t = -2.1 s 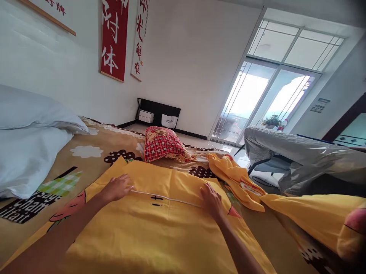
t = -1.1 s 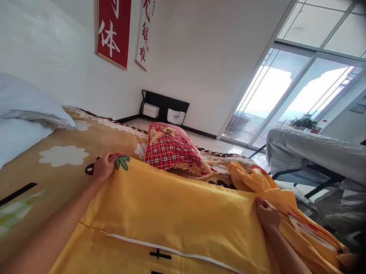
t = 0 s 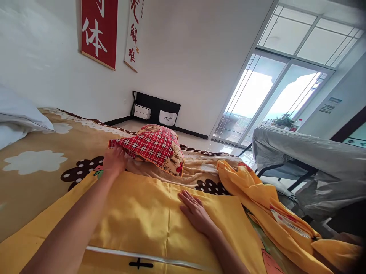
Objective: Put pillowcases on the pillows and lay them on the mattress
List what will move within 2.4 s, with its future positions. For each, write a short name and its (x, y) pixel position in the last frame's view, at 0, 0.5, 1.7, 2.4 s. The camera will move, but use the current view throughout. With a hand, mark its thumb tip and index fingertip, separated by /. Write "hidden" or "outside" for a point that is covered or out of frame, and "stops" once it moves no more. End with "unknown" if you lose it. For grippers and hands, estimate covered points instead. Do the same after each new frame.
left hand: (128, 158)/(129, 155) (160, 202)/(165, 192) (115, 197)/(123, 183) (109, 183)/(115, 174)
right hand: (180, 205)/(178, 194) (182, 205)/(180, 193) (214, 225)/(213, 213) (227, 214)/(229, 206)

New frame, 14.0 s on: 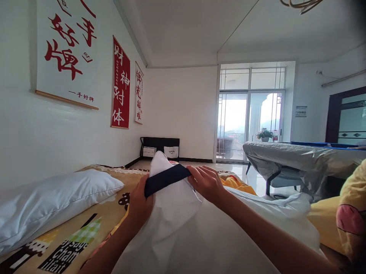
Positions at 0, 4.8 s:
yellow pillowcase with strawberry print: (112, 240) (140, 249)
white pillow with navy band: (200, 228) (210, 218)
left hand: (150, 189)/(151, 176) (160, 209)/(154, 215)
right hand: (189, 172)/(185, 173) (164, 224)/(163, 227)

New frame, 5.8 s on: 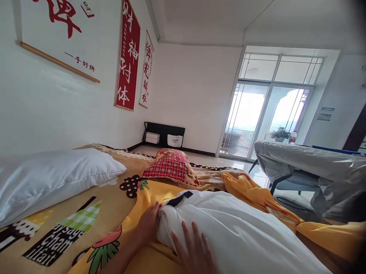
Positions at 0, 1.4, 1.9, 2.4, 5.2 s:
yellow pillowcase with strawberry print: (140, 240) (138, 239) (143, 233) (139, 221) (149, 260)
white pillow with navy band: (234, 232) (242, 235) (235, 235) (228, 235) (246, 254)
left hand: (159, 210)/(163, 205) (168, 253)/(166, 249) (172, 227)/(164, 235) (164, 254)/(161, 256) (162, 228)/(170, 225)
right hand: (183, 246)/(171, 228) (175, 227)/(162, 216) unknown

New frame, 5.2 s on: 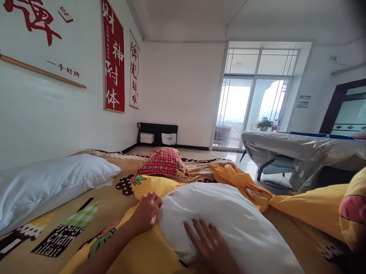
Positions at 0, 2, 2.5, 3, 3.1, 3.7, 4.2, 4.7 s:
yellow pillowcase with strawberry print: (143, 240) (149, 220) (146, 222) (142, 224) (130, 217) (136, 217) (172, 141) (156, 153)
white pillow with navy band: (220, 225) (210, 219) (195, 225) (200, 229) (191, 227) (188, 225) (211, 188) (177, 208)
left hand: (153, 214)/(160, 211) (127, 213)/(126, 218) unknown
right hand: (194, 241)/(186, 224) (187, 186)/(187, 185) (190, 206)/(190, 201) (188, 220)/(184, 211) (193, 213)/(192, 204) unknown

